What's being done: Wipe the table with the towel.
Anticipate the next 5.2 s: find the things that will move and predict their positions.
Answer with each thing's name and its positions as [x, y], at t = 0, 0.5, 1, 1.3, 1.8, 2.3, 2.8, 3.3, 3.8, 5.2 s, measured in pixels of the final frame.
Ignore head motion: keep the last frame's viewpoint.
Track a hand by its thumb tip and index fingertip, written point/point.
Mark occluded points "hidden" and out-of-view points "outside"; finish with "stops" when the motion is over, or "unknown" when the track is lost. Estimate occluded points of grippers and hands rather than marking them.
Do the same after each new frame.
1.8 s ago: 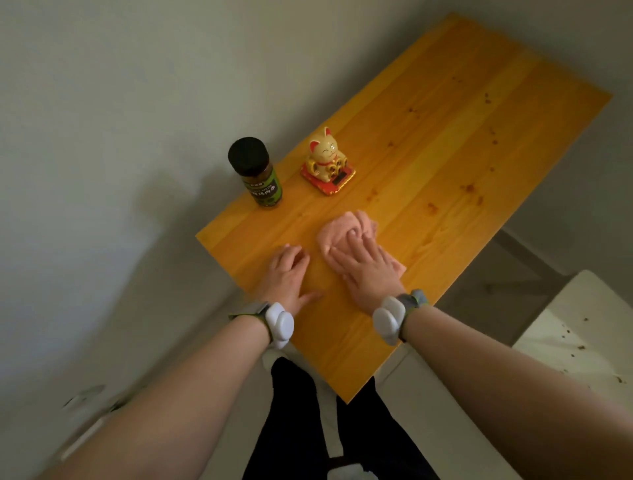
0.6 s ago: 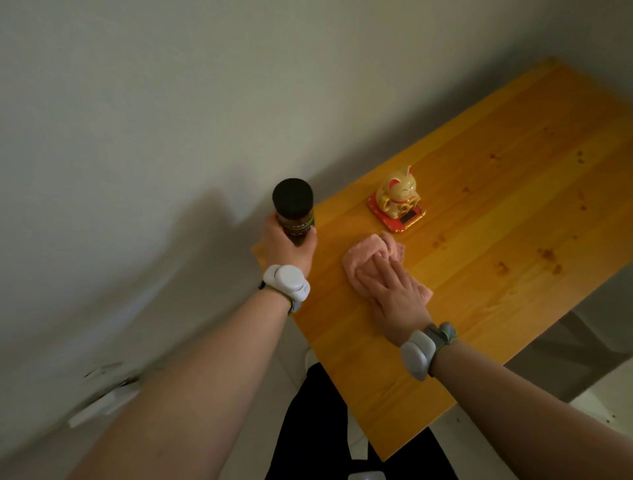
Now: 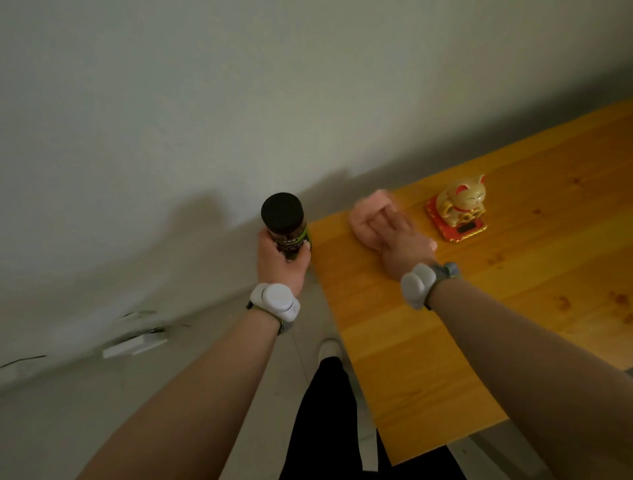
pink towel: [377, 218] [358, 226] [473, 276] [425, 288] [480, 320] [553, 340] [578, 318] [632, 282] [576, 230] [447, 234]
jar with black lid and green label: [287, 227] [282, 220] [373, 230] [389, 233] stops
golden lucky cat figurine on red base: [460, 209] [460, 209] [460, 209] [460, 209] [460, 209] [460, 209] [460, 209] [460, 209] [460, 209] [411, 296]
left hand: [307, 243]/[282, 225] [302, 238]/[279, 217] [385, 251]/[369, 220] [401, 256]/[382, 223] [456, 348]/[448, 315] [497, 367]/[468, 313] [503, 358]/[480, 305] [524, 321]/[504, 270] [524, 304]/[497, 262] [428, 300]/[390, 277]
right hand: [384, 242]/[369, 213] [367, 253]/[349, 223] [462, 312]/[459, 277] [425, 328]/[407, 289] [491, 374]/[455, 341] [560, 386]/[526, 342] [575, 358]/[552, 312] [622, 319]/[607, 277] [565, 267]/[553, 230] [461, 259]/[435, 240]

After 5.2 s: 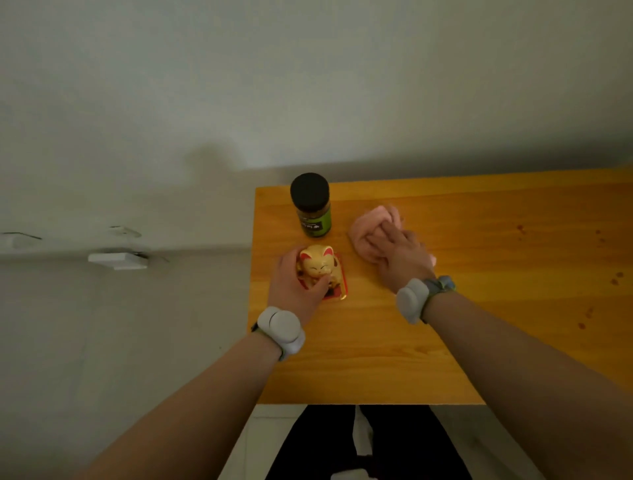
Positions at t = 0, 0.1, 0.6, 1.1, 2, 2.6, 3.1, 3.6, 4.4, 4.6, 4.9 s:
pink towel: [378, 232] [409, 222] [387, 211] [430, 188] [478, 211] [569, 218] [609, 234] outside [570, 311] outside [578, 260]
golden lucky cat figurine on red base: [320, 271] [320, 271] [317, 274] [363, 247] [422, 209] stops
left hand: [328, 275]/[304, 246] [328, 275]/[306, 245] [326, 275]/[301, 249] [373, 250]/[347, 222] [434, 214]/[398, 176] [521, 304]/[490, 234] [522, 309]/[492, 234] [533, 296]/[495, 235] [524, 286]/[510, 258] [525, 285]/[509, 258] [519, 257]/[513, 238]
right hand: [381, 258]/[367, 235] [407, 246]/[400, 221] [387, 233]/[370, 210] [429, 215]/[417, 187] [493, 238]/[469, 211] [572, 248]/[563, 220] [608, 271]/[599, 234] outside [577, 363]/[562, 323] outside [586, 301]/[562, 271]

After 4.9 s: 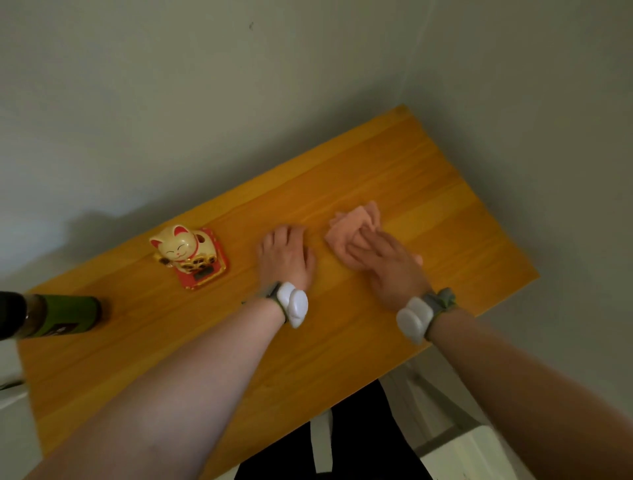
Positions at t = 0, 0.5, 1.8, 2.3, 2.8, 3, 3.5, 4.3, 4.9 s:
pink towel: [355, 232] [337, 197] [398, 154] [423, 128] [452, 170] [436, 205] [481, 226] [438, 244] [365, 160]
left hand: [308, 252]/[301, 234] [300, 220]/[286, 201] [350, 192]/[330, 176] [370, 204]/[335, 173] [369, 203]/[337, 174] [403, 233]/[379, 205] [408, 254]/[387, 220] [382, 242]/[362, 210] [296, 253]/[278, 231]
right hand: [372, 269]/[349, 247] [353, 228]/[333, 215] [396, 190]/[380, 162] [414, 159]/[415, 121] [440, 201]/[438, 169] [439, 241]/[427, 217] [482, 262]/[467, 231] [436, 278]/[423, 253] [354, 185]/[349, 159]

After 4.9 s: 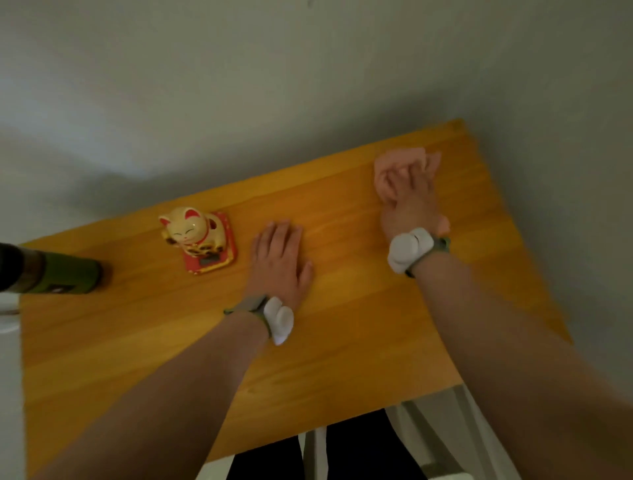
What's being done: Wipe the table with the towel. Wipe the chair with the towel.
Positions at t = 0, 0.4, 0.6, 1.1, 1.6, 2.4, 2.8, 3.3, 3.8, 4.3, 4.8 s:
pink towel: [407, 174] [315, 169] [275, 182] [319, 248] [357, 330] [256, 400] outside outside outside outside outside
left hand: [310, 259]/[296, 231] [290, 267]/[277, 243] [276, 281]/[267, 260] [276, 286]/[269, 261] [256, 361]/[264, 322] [201, 390]/[213, 355] outside/[160, 444] outside outside outside outside
right hand: [389, 199]/[389, 170] [315, 196]/[298, 178] [281, 211]/[258, 189] [325, 294]/[306, 266] [340, 366]/[341, 324] [245, 451]/[245, 405] outside outside outside outside outside

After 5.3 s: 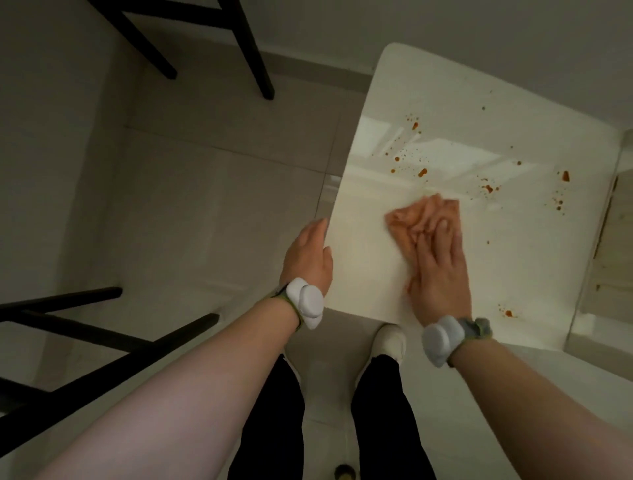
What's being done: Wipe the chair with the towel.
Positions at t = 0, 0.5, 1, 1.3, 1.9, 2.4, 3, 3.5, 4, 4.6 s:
pink towel: [425, 226] [439, 196] [440, 174] [400, 138] [432, 91] [445, 90] [428, 66] [472, 110] [523, 124] [540, 125]
left hand: [324, 243]/[321, 214] [347, 230]/[339, 195] [342, 217]/[336, 189] [355, 168]/[343, 148] [358, 169]/[344, 150] [366, 105]/[363, 105] [364, 108]/[361, 97] [380, 121]/[380, 90] [450, 146]/[428, 117] [446, 143]/[434, 103]
right hand: [422, 268]/[423, 232] [432, 232]/[429, 202] [430, 210]/[427, 180] [407, 169]/[389, 144] [428, 131]/[419, 96] [426, 129]/[430, 95] [413, 103]/[408, 66] [461, 145]/[457, 114] [510, 153]/[508, 115] [524, 158]/[527, 114]

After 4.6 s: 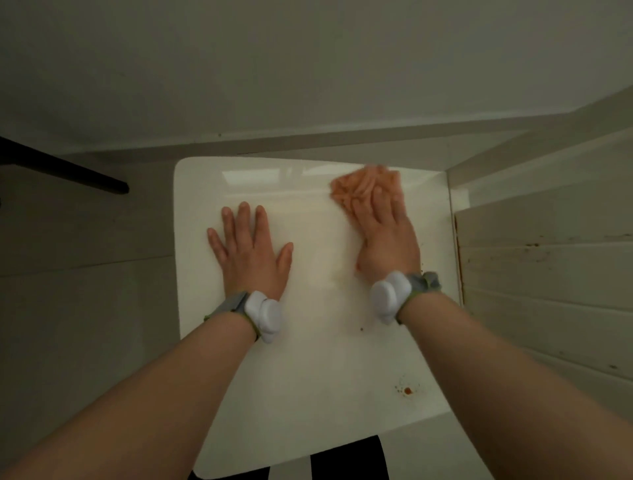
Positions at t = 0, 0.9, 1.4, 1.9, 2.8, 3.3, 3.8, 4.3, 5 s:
pink towel: [368, 195] [439, 280] [419, 256] [403, 231] [290, 278] [244, 296] [341, 295] [418, 314] [395, 361]
left hand: [285, 242]/[256, 205] [313, 262]/[304, 221] [295, 263]/[294, 219] [278, 305]/[274, 261] [215, 311]/[198, 269] [209, 310]/[186, 266] [284, 345]/[267, 293] [309, 366]/[282, 317] [320, 433]/[304, 356]
right hand: [367, 228]/[351, 188] [423, 304]/[429, 259] [414, 293]/[408, 240] [409, 247]/[417, 204] [298, 287]/[285, 262] [236, 303]/[238, 283] [352, 308]/[336, 276] [432, 344]/[421, 297] [399, 403]/[399, 352]

